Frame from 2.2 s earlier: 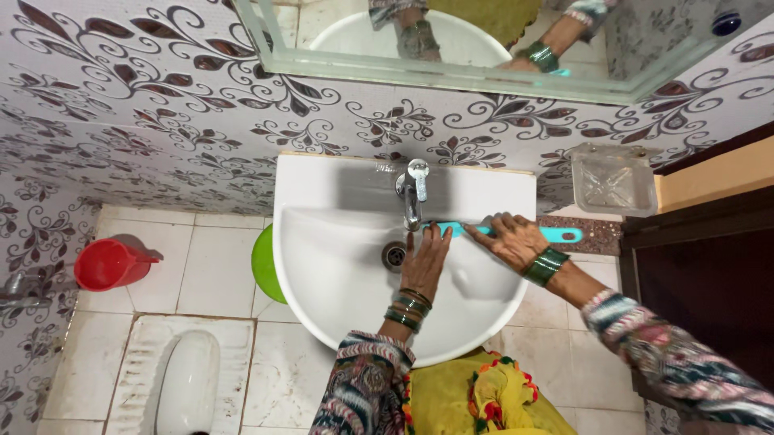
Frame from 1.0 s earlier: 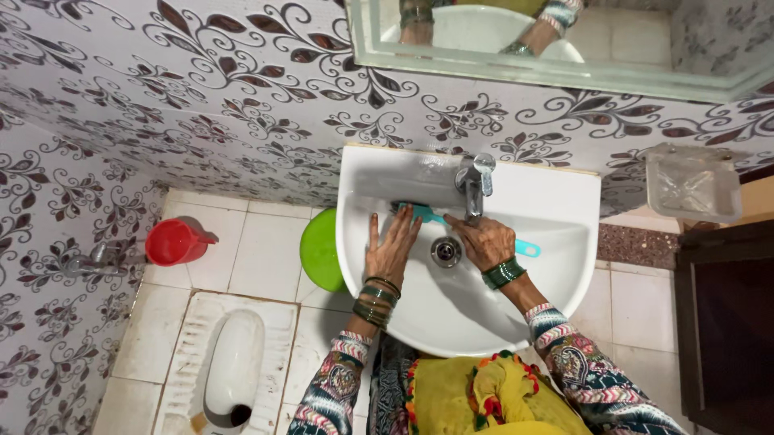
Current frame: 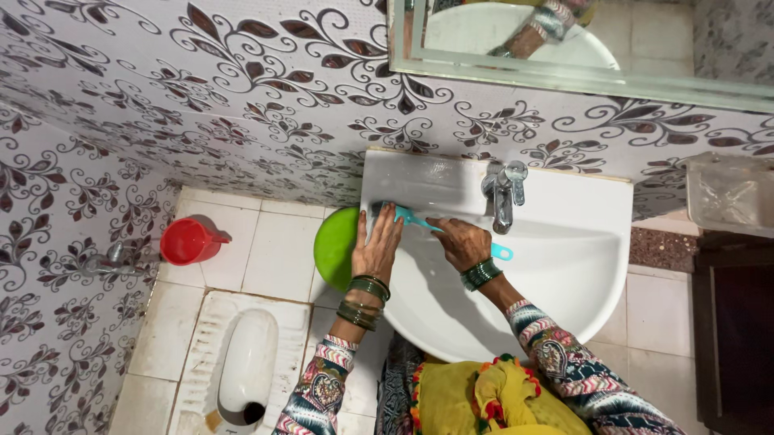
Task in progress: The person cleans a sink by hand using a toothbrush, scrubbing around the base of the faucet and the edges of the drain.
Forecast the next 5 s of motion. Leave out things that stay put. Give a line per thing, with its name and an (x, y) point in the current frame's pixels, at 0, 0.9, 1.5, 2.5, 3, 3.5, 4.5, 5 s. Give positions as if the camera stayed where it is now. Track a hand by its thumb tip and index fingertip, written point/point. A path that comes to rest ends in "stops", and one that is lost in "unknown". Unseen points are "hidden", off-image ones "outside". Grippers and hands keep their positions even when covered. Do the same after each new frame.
turquoise long-handled scrub brush: (444, 231) (464, 245) (533, 259) (551, 264) (478, 289) (452, 271) (418, 281) (412, 283)
left hand: (383, 250)/(400, 216) (413, 255)/(424, 230) (467, 288)/(487, 247) (481, 272)/(506, 249) (422, 307)/(441, 272) (423, 282)/(426, 250) (394, 261)/(394, 237) (392, 251)/(388, 234)
right hand: (434, 233)/(430, 217) (455, 246)/(450, 233) (530, 259)/(513, 247) (551, 263)/(533, 248) (466, 287)/(462, 281) (451, 274)/(448, 262) (409, 272)/(407, 268) (401, 270)/(400, 267)

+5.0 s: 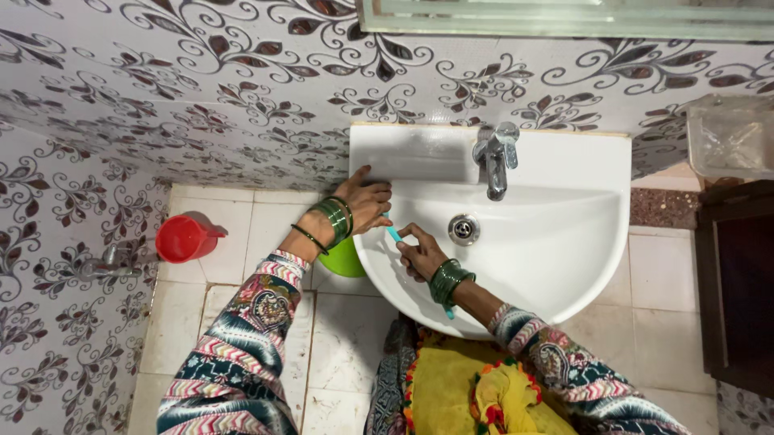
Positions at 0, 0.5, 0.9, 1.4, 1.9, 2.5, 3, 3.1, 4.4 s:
turquoise long-handled scrub brush: (411, 256) (437, 288) (455, 289) (474, 292) (508, 316) (557, 309) (576, 288) (574, 285) (615, 243)
left hand: (387, 225)/(382, 208) (403, 270)/(396, 244) (425, 288)/(415, 256) (445, 295)/(422, 278) (465, 320)/(433, 314) (504, 336)/(489, 301) (534, 327)/(519, 286) (537, 326)/(521, 287) (582, 300)/(562, 252)
right hand: (397, 244)/(397, 241) (419, 276)/(418, 270) (441, 284)/(439, 271) (460, 290)/(456, 278) (489, 314)/(482, 305) (535, 315)/(522, 304) (562, 299)/(536, 282) (571, 299)/(552, 288) (618, 268)/(592, 250)

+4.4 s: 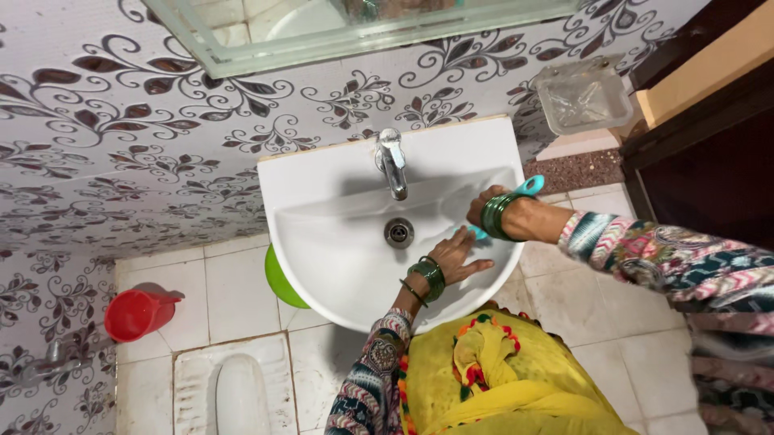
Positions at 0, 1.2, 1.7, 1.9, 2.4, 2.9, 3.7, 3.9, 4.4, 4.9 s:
turquoise long-handled scrub brush: (502, 209) (521, 165) (518, 153) (523, 162) (517, 176) (501, 202) (490, 235) (465, 233) (436, 247) (410, 246)
left hand: (492, 267)/(470, 230) (516, 235)/(487, 185) (519, 231)/(483, 184) (531, 236)/(493, 189) (525, 244)/(489, 201) (489, 267)/(465, 229) (461, 291)/(446, 262) (438, 280)/(420, 246) (408, 285)/(390, 252) (374, 276)/(360, 243)
right hand: (506, 230)/(483, 221) (506, 191)/(512, 186) (506, 177)/(510, 175) (510, 178)/(517, 177) (504, 195)/(513, 190) (496, 216)/(493, 215) (473, 247)/(461, 248) (453, 241)/(448, 241) (422, 251)/(412, 248) (400, 248)/(391, 242)

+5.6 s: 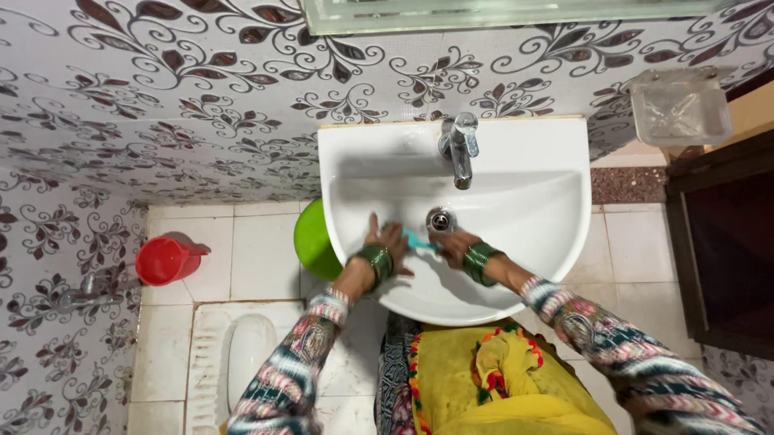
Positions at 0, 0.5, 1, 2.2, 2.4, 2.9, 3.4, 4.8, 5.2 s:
turquoise long-handled scrub brush: (449, 250) (462, 246) (466, 243) (432, 242) (432, 223) (457, 233) (474, 235) (561, 206) (616, 201)
left hand: (411, 274)/(406, 233) (413, 278)/(408, 235) (422, 237)/(414, 234) (377, 230)/(385, 223) (380, 212)/(384, 207) (415, 223)/(417, 213) (435, 218)/(432, 217) (510, 201)/(516, 194) (551, 200)/(565, 186)
right hand: (442, 253)/(433, 239) (450, 247)/(423, 233) (461, 246)/(431, 242) (425, 246)/(396, 229) (427, 226)/(394, 207) (447, 234)/(426, 220) (458, 234)/(450, 229) (542, 212)/(534, 203) (594, 214)/(580, 193)

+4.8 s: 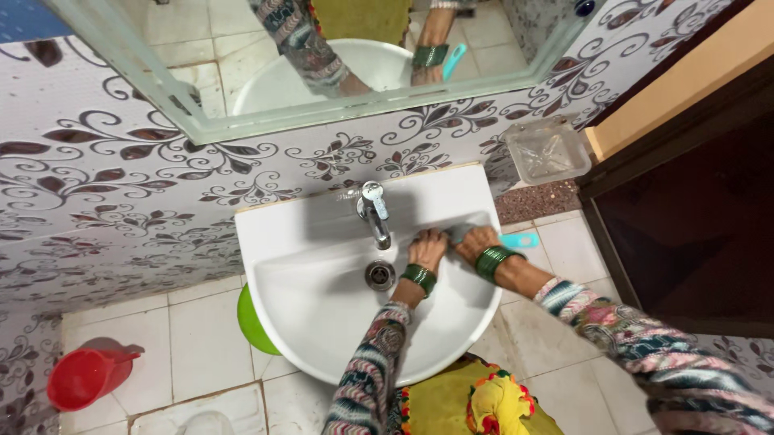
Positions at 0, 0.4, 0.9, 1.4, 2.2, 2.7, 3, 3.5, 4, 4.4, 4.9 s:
turquoise long-handled scrub brush: (480, 243) (520, 232) (437, 261) (469, 304) (470, 307) (377, 336) (381, 351) (366, 345) (354, 350) (346, 336) (353, 345)
left hand: (435, 247)/(439, 239) (467, 242)/(475, 228) (399, 256)/(400, 255) (422, 302)/(421, 300) (416, 315)/(421, 314) (325, 324)/(325, 324) (326, 342)/(326, 342) (315, 323)/(313, 324) (301, 322)/(302, 321) (285, 310)/(289, 303) (281, 342)/(294, 327)
right hand: (465, 252)/(457, 245) (506, 247)/(490, 229) (432, 263)/(408, 254) (456, 311)/(425, 301) (456, 319)/(427, 320) (364, 340)/(342, 329) (369, 360)/(343, 348) (350, 352)/(329, 335) (337, 356)/(316, 341) (327, 344)/(305, 325) (343, 351)/(309, 339)

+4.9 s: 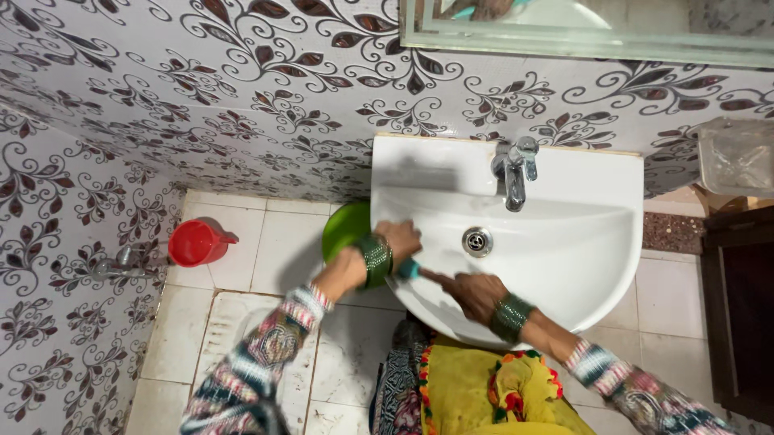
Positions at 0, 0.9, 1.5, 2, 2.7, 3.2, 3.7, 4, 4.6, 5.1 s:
turquoise long-handled scrub brush: (462, 290) (466, 278) (532, 324) (619, 350) (690, 358) (713, 348) (732, 311) (715, 311) (690, 266) (594, 251)
left hand: (394, 260)/(409, 252) (389, 265)/(403, 251) (445, 318)/(457, 307) (528, 349)/(539, 340) (590, 366)/(609, 354) (618, 351)/(632, 345) (634, 315)/(647, 310) (612, 311)/(627, 302) (607, 260)/(628, 247) (546, 247)/(557, 239)
right hand: (451, 291)/(423, 267) (465, 282)/(419, 257) (520, 331)/(478, 307) (599, 333)/(551, 331) (669, 344)/(616, 348) (689, 332)/(636, 335) (714, 298)/(657, 300) (691, 304)/(639, 305) (659, 271)/(652, 267) (582, 261)/(579, 257)

